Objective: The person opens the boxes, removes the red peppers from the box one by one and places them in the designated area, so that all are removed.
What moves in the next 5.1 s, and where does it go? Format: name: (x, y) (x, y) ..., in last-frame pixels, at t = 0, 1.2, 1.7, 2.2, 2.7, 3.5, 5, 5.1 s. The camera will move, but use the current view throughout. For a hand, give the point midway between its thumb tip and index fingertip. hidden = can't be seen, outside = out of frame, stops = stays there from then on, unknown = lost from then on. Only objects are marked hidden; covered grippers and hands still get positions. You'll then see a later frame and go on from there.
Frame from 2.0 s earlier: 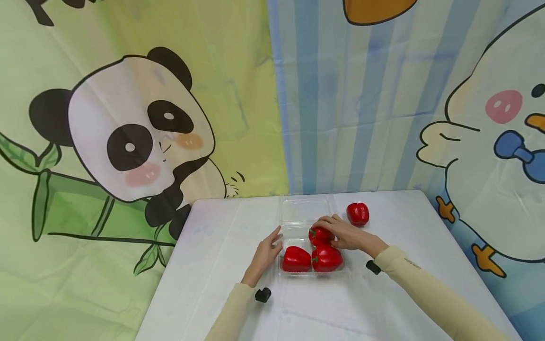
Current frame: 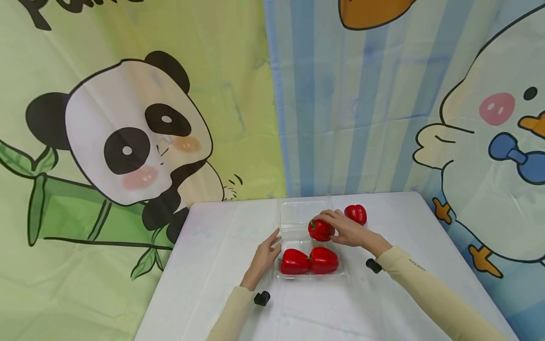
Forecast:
red bell pepper: (321, 229) (349, 207) (355, 205) (362, 203) (371, 202) (378, 210) stops
right hand: (321, 233) (350, 210) (356, 207) (363, 204) (373, 203) (381, 211) stops

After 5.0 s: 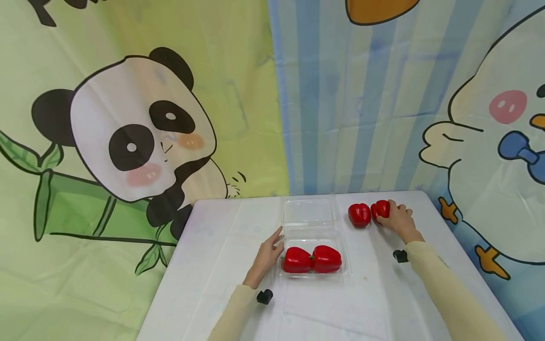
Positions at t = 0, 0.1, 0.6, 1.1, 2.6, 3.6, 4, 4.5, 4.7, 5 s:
right hand: (385, 212) (384, 213) (384, 211) (375, 210) (334, 224) (301, 256) (294, 264) stops

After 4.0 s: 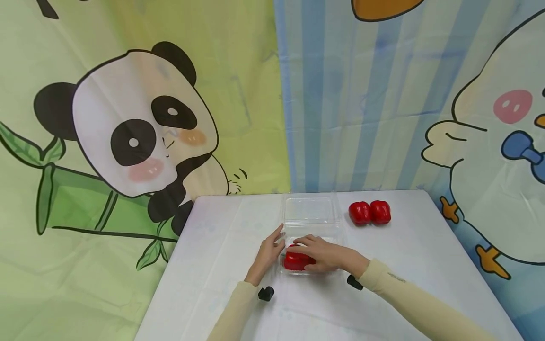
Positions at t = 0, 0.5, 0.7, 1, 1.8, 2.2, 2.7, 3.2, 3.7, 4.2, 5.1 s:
red bell pepper: (298, 259) (298, 258) (297, 258) (297, 258) (297, 257) (297, 256) (299, 252) (304, 247) (313, 238) (319, 234) (329, 229)
right hand: (295, 261) (293, 263) (293, 263) (293, 264) (290, 260) (291, 259) (294, 254) (299, 248) (310, 241) (315, 237) (325, 232)

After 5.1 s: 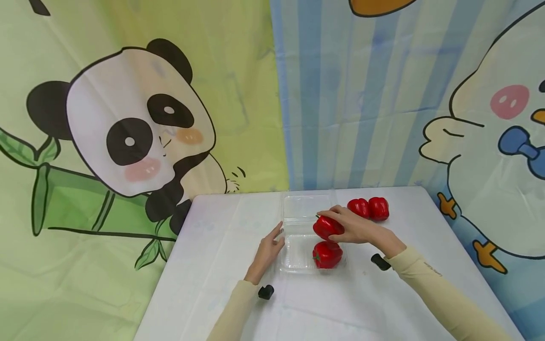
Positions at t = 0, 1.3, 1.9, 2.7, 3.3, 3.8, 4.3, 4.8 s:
red bell pepper: (328, 226) (340, 225) (347, 225) (357, 227) (361, 230) stops
right hand: (324, 230) (337, 228) (344, 228) (353, 229) (358, 229) stops

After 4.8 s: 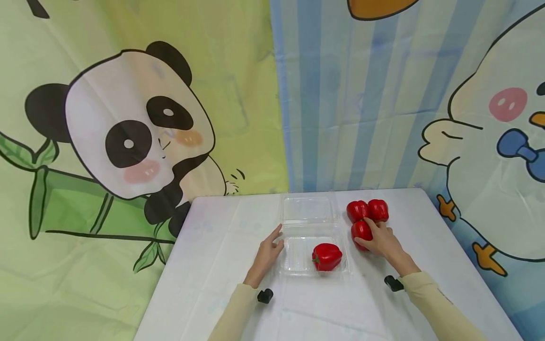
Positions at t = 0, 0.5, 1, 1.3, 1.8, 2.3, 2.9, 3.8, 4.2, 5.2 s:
right hand: (361, 231) (361, 231) (357, 229) (355, 230) (352, 231) (336, 235) (320, 262) (319, 265) (321, 263) (322, 256)

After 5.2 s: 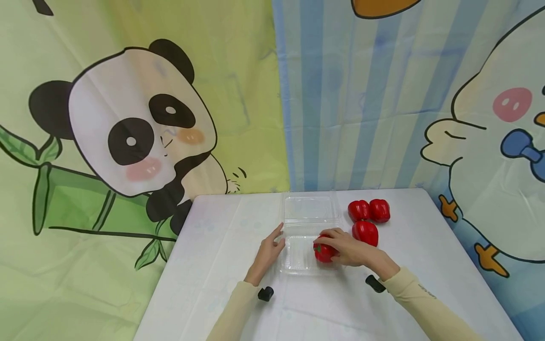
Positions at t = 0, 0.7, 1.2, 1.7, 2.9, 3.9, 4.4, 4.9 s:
red bell pepper: (326, 249) (327, 244) (331, 236) (342, 230) (358, 224) (371, 226) (375, 226) (381, 226)
right hand: (323, 255) (325, 251) (330, 241) (341, 235) (357, 229) (368, 228) (374, 227) (378, 227)

